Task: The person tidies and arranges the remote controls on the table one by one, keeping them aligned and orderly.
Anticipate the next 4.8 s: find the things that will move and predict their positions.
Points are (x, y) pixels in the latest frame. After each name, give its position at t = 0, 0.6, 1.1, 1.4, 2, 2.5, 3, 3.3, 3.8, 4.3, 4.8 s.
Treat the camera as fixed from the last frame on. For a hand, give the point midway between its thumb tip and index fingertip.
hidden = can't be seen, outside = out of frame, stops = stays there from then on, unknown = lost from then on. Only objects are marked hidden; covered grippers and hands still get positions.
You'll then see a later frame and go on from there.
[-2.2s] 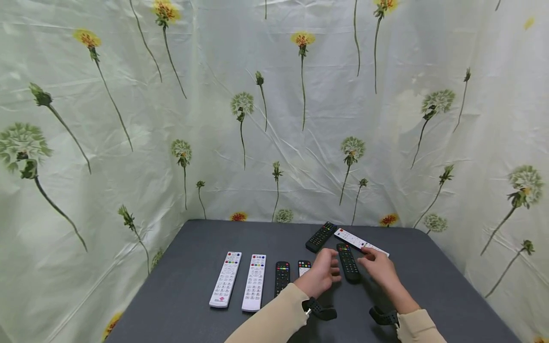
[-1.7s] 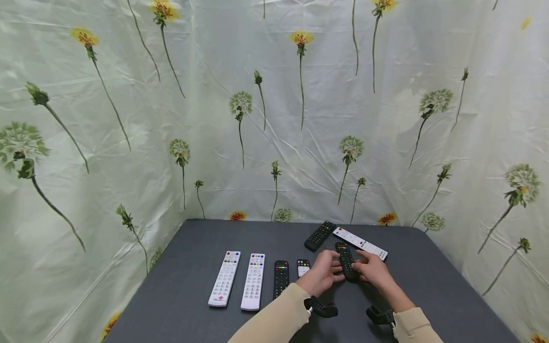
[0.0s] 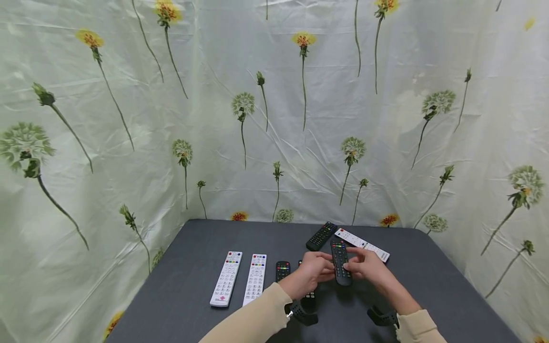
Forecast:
black remote with rounded end: (341, 263) (335, 272) (332, 284) (331, 287) stops
left hand: (333, 265) (322, 267) (322, 268) (320, 267) (317, 267) (317, 267) (310, 246) (299, 234) (309, 238) (310, 241) (312, 244)
right hand: (344, 260) (338, 270) (336, 279) (335, 282) (335, 284) (334, 281) (339, 259) (339, 242) (329, 244) (324, 247) (325, 249)

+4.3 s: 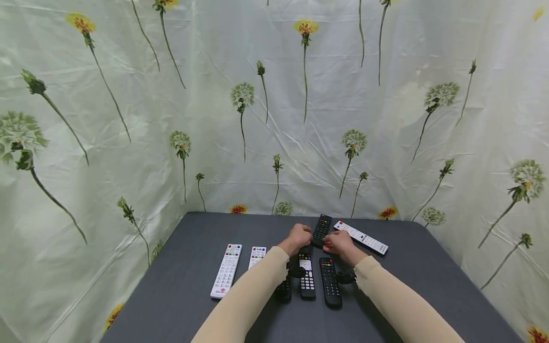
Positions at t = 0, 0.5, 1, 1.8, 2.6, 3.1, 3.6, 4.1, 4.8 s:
black rectangular remote: (322, 231) (320, 233) (322, 234) (336, 236) (349, 260) (353, 277) stops
left hand: (310, 235) (312, 238) (315, 239) (331, 248) (347, 277) (352, 291) (353, 286) (354, 287) (353, 279)
right hand: (324, 240) (324, 242) (327, 241) (343, 249) (359, 275) (364, 290) (365, 298) stops

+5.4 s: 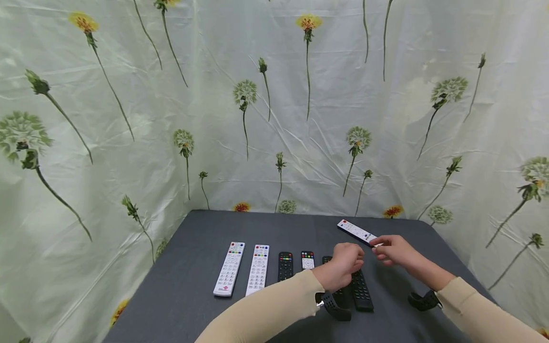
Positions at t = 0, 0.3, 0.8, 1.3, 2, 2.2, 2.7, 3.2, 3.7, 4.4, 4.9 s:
slim white remote: (365, 236) (365, 236) (365, 236) (364, 236) (361, 240) (361, 241) (365, 241) (371, 241) (378, 256) (384, 279) (384, 281)
left hand: (363, 254) (367, 241) (364, 240) (365, 245) (368, 249) (370, 250) (366, 244) (371, 246) (380, 266) (393, 291) (390, 289)
right hand: (373, 248) (369, 237) (375, 231) (380, 240) (375, 249) (374, 252) (377, 253) (382, 254) (390, 269) (394, 294) (392, 298)

